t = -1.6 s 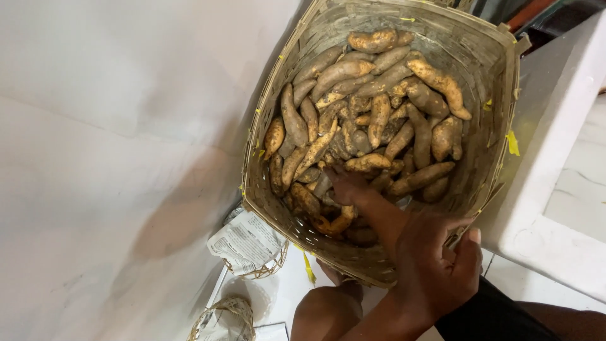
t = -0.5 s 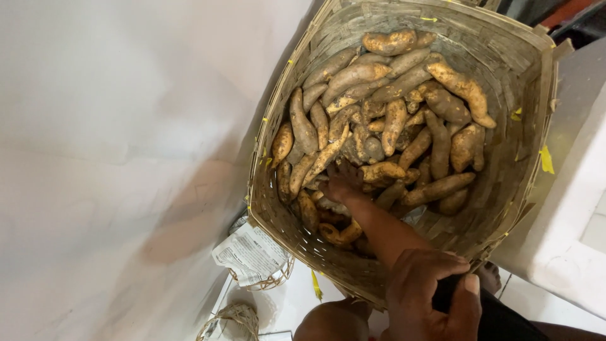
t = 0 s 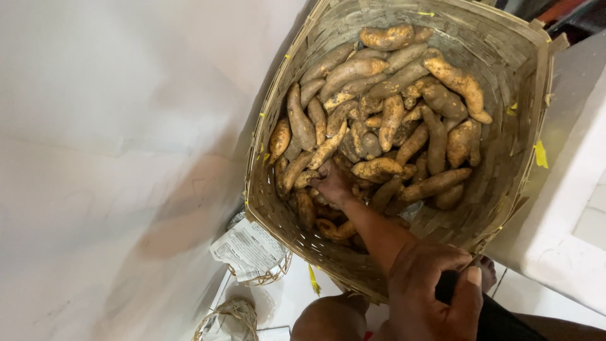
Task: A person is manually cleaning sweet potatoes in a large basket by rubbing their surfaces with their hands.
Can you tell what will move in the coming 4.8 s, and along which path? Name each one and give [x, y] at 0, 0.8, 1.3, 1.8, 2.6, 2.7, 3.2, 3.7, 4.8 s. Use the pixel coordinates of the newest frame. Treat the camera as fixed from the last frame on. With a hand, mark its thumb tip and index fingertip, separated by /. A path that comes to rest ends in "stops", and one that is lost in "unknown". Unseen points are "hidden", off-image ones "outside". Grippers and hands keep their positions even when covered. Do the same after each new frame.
pale orange speckled sweet potato: [377, 169] [372, 170] [369, 172] [356, 165] [390, 202] [397, 212] [386, 194] [383, 199] [407, 203]
left hand: [472, 267]/[466, 256] [503, 284]/[494, 265] [482, 253]/[475, 236] [409, 210]/[403, 201] [366, 197]/[376, 183] [366, 195]/[382, 197] [361, 192]/[369, 188] [356, 199]/[374, 194] [374, 194]/[379, 168]
right hand: [309, 180]/[321, 172] [376, 163]/[391, 165] [378, 173]/[389, 168] [382, 171]/[389, 167] [449, 198]/[432, 198] [443, 194]/[428, 206] [453, 185]/[429, 193] [404, 209]/[403, 193] [394, 222]/[397, 180]

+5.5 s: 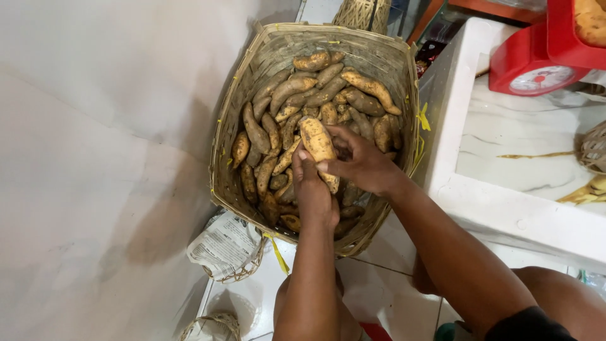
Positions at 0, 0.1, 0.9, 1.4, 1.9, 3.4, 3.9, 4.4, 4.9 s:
pale orange speckled sweet potato: [320, 148] [328, 148] [333, 148] [333, 149] [332, 142] [336, 137] [340, 149] [333, 147] [335, 145]
left hand: [299, 154]/[304, 141] [306, 151]/[312, 136] [312, 151]/[314, 139] [318, 146]/[321, 135] [322, 149]/[314, 140] [323, 145]/[318, 132] [330, 150]/[324, 130] [317, 146]/[313, 135] [327, 147]/[320, 128]
right hand: [320, 160]/[328, 127] [323, 148]/[328, 134] [341, 122]/[333, 129] [324, 130]/[323, 122] [327, 128]/[325, 125] [351, 118]/[337, 124] [339, 114]/[337, 136] [339, 114]/[321, 121] [344, 101]/[328, 117]

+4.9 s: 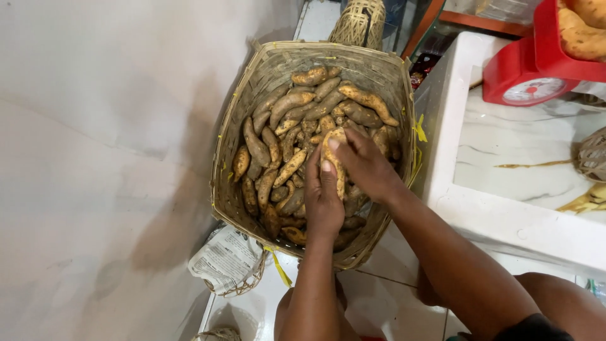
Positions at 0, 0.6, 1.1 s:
right hand: [341, 117]/[326, 132] [341, 125]/[330, 126] [342, 130]/[335, 135]

